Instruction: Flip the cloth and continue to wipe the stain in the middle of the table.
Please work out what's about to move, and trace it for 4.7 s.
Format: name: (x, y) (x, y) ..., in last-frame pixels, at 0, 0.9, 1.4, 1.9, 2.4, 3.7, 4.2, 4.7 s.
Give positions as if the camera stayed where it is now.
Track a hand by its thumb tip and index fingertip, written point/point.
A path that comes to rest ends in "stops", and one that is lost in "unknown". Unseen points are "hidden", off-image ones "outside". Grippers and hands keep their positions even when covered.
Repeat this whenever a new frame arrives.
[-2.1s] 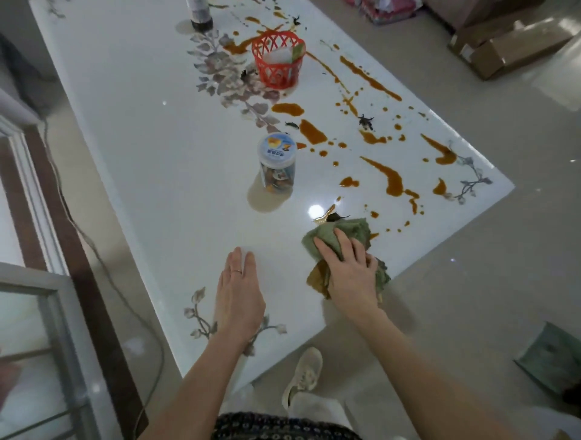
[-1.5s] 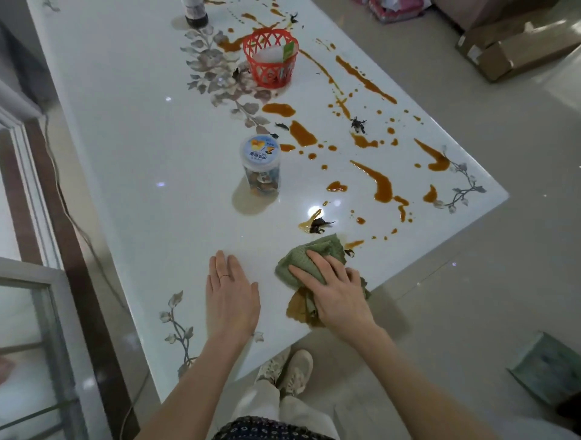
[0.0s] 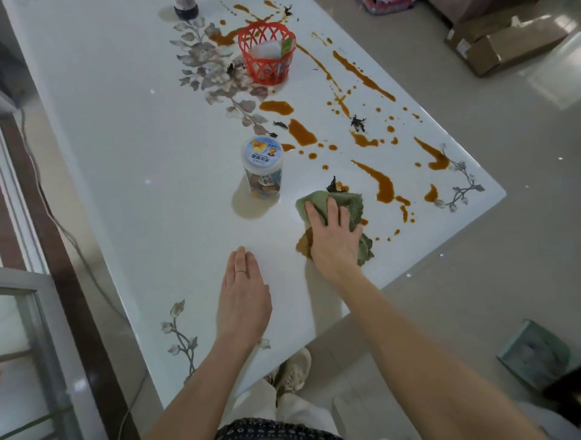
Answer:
green and yellow cleaning cloth: (334, 225) (360, 249) (380, 240) (388, 230) (396, 215) (346, 183) (359, 181) (371, 198)
left hand: (262, 279)/(244, 247) (307, 267)/(284, 236) (326, 247)/(288, 230) (355, 254)/(316, 223) (355, 255)/(317, 223) (355, 251)/(303, 228) stops
right hand: (317, 236)/(313, 199) (342, 263)/(336, 239) (374, 270)/(355, 239) (391, 255)/(367, 232) (400, 228)/(373, 212) (340, 190)/(319, 168) (357, 189)/(336, 164) (367, 217)/(345, 185)

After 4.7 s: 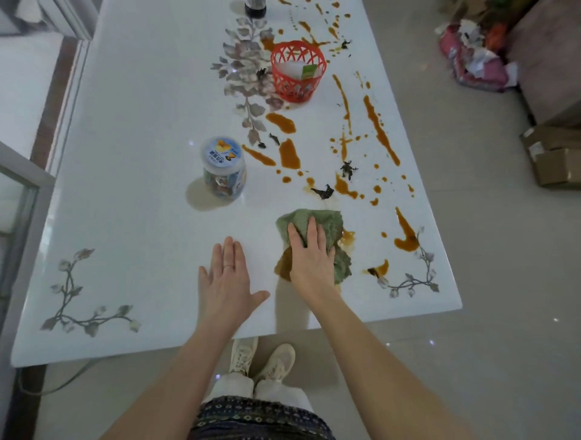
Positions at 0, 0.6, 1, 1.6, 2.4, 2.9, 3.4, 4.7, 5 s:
green and yellow cleaning cloth: (313, 243) (331, 268) (348, 266) (353, 272) (359, 264) (355, 264) (350, 254) (401, 265) (414, 275)
left hand: (268, 286)/(231, 239) (267, 285)/(236, 239) (273, 281)/(242, 238) (303, 278)/(271, 239) (314, 277)/(279, 241) (315, 278)/(280, 241) (316, 277)/(282, 240) (330, 276)/(299, 239) (345, 275)/(317, 237)
right hand: (300, 258)/(295, 219) (332, 287)/(311, 253) (352, 283)/(326, 258) (349, 292)/(327, 267) (354, 290)/(334, 262) (343, 288)/(330, 252) (335, 275)/(322, 240) (393, 287)/(378, 256) (412, 304)/(396, 271)

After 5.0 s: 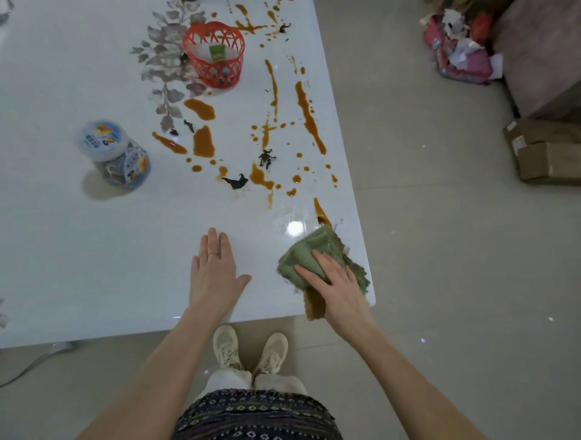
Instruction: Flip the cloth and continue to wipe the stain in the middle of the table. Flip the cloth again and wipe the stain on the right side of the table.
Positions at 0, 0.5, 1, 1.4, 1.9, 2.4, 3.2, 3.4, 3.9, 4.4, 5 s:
green and yellow cleaning cloth: (322, 269) (318, 260) (318, 253) (330, 255) (333, 245) (309, 260) (275, 252) (275, 251) (284, 240) (288, 267) (323, 253)
left hand: (247, 270)/(216, 229) (250, 263)/(228, 229) (280, 237)/(277, 243) (283, 224)/(275, 220) (282, 234)/(286, 233) (299, 246)/(293, 236) (242, 249)/(253, 234) (224, 238)/(234, 227) (206, 261)/(222, 227) (227, 261)/(220, 226) (233, 261)/(222, 225)
right hand: (321, 301)/(300, 265) (315, 279)/(295, 251) (297, 268)/(312, 242) (364, 220)/(357, 219) (358, 210)/(346, 207) (321, 231)/(317, 222) (321, 237)/(305, 221) (247, 255)/(248, 230) (264, 248)/(263, 223) (269, 283)/(266, 253) (306, 259)/(302, 231)

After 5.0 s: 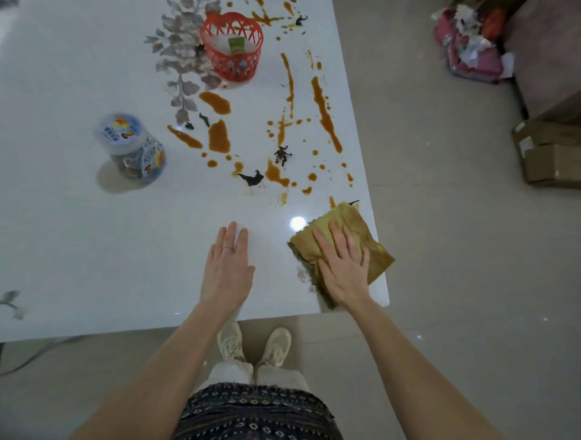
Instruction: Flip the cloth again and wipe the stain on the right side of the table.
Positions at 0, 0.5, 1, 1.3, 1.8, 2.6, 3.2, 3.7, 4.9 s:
green and yellow cleaning cloth: (340, 253) (349, 277) (358, 239) (359, 254) (349, 223) (342, 228) (322, 205) (297, 222) (308, 186)
left hand: (250, 259)/(239, 222) (290, 269)/(264, 231) (303, 256)/(272, 230) (303, 254)/(270, 229) (309, 251)/(273, 232) (305, 251)/(271, 230) (293, 275)/(271, 247) (277, 272)/(261, 248) (283, 246)/(273, 227)
right hand: (323, 258)/(319, 230) (336, 291)/(326, 261) (355, 250)/(338, 237) (359, 275)/(336, 249) (357, 232)/(331, 225) (350, 240)/(325, 236) (325, 223)/(305, 218) (307, 242)/(283, 243) (316, 203)/(285, 198)

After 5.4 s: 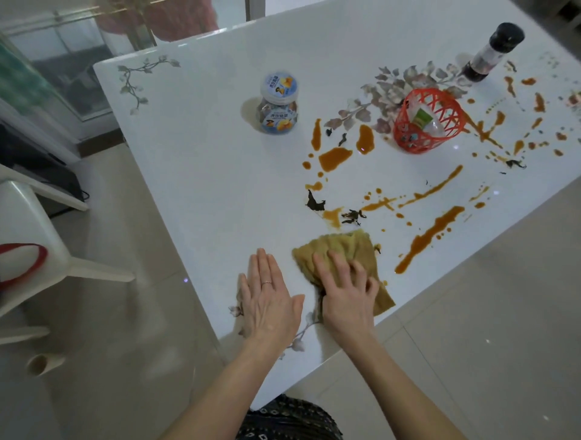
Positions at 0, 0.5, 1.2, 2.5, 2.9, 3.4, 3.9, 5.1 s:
green and yellow cleaning cloth: (343, 270) (359, 271) (330, 261) (243, 242) (275, 280) (353, 257) (339, 264) (254, 210)
left hand: (301, 290)/(265, 253) (303, 287)/(266, 252) (303, 288)/(264, 251) (233, 289)/(216, 260) (226, 298)/(217, 258) (245, 305)/(241, 265) (254, 313)/(250, 273) (238, 294)/(229, 259)
right hand: (332, 290)/(321, 257) (356, 290)/(337, 261) (324, 279)/(306, 252) (235, 281)/(211, 267) (274, 332)/(252, 324) (354, 271)/(322, 254) (332, 283)/(312, 275) (238, 223)/(220, 192)

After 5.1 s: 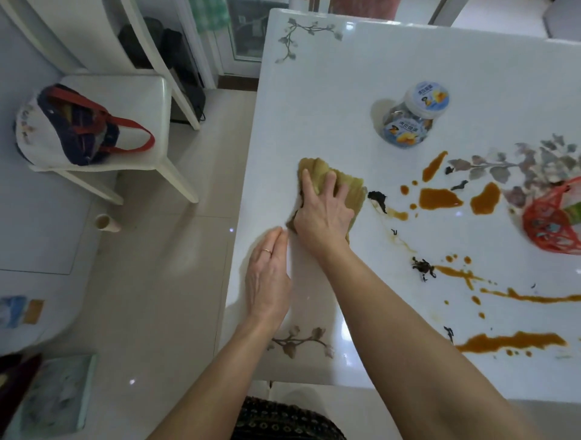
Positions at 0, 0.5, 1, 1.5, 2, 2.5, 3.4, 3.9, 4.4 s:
green and yellow cleaning cloth: (327, 201) (358, 228) (367, 294) (322, 322) (402, 334) (442, 332) (390, 310) (377, 299) (386, 248)
left hand: (267, 266)/(279, 231) (269, 269)/(281, 237) (266, 264)/(282, 230) (274, 270)/(285, 229) (341, 299)/(326, 260) (340, 296)/(328, 262) (347, 297)/(350, 282) (337, 285)/(336, 268) (311, 281)/(315, 249)
right hand: (305, 204)/(308, 168) (342, 236)/(347, 197) (349, 290)/(364, 253) (289, 338)/(291, 294) (383, 338)/(375, 303) (427, 339)/(404, 303) (372, 314)/(389, 296) (356, 295)/(381, 261) (389, 252)/(401, 242)

